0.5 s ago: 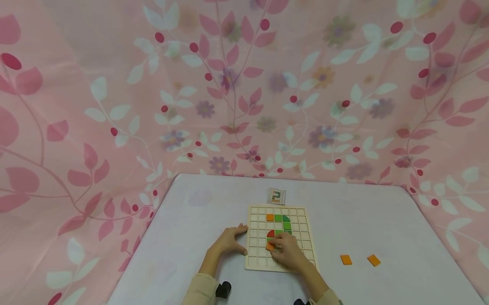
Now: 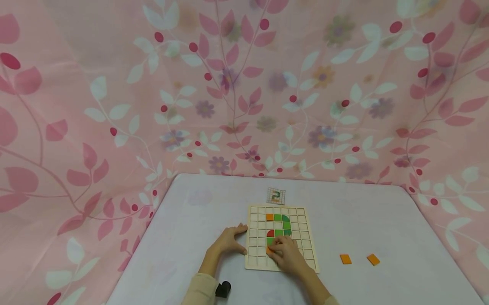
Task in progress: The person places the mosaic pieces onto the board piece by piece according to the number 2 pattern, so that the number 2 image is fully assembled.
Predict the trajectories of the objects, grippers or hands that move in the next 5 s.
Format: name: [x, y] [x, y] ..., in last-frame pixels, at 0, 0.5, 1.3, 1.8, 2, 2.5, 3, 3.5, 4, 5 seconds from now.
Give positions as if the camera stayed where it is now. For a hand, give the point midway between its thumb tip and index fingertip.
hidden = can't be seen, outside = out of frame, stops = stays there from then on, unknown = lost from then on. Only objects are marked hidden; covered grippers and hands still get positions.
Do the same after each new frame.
right hand: [266, 253] [264, 252] [265, 254] [265, 252] [266, 251] [266, 253] [268, 253] [272, 254] [308, 245] [347, 263]

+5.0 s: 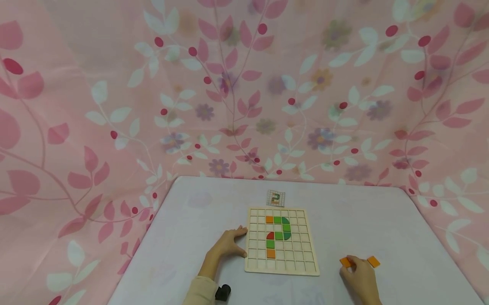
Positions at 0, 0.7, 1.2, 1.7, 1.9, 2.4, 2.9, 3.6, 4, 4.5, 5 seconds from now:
orange square mosaic tile: [345, 263] [308, 251] [280, 252] stops
right hand: [347, 265] [306, 254] [280, 256] [273, 258] [270, 258] [273, 260] [272, 256] [302, 250] [352, 253] [378, 263] [376, 265]

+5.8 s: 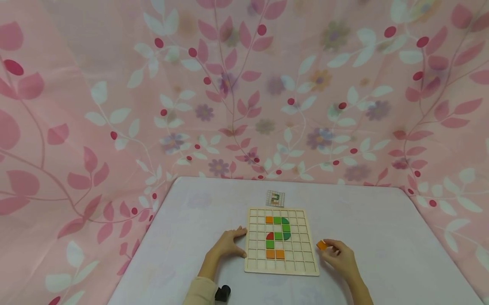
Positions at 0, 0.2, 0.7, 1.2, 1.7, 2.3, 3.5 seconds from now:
orange square mosaic tile: [322, 246] [307, 246] [291, 252] stops
right hand: [324, 249] [307, 249] [289, 256] [281, 255] [279, 257] [280, 257] [283, 256]

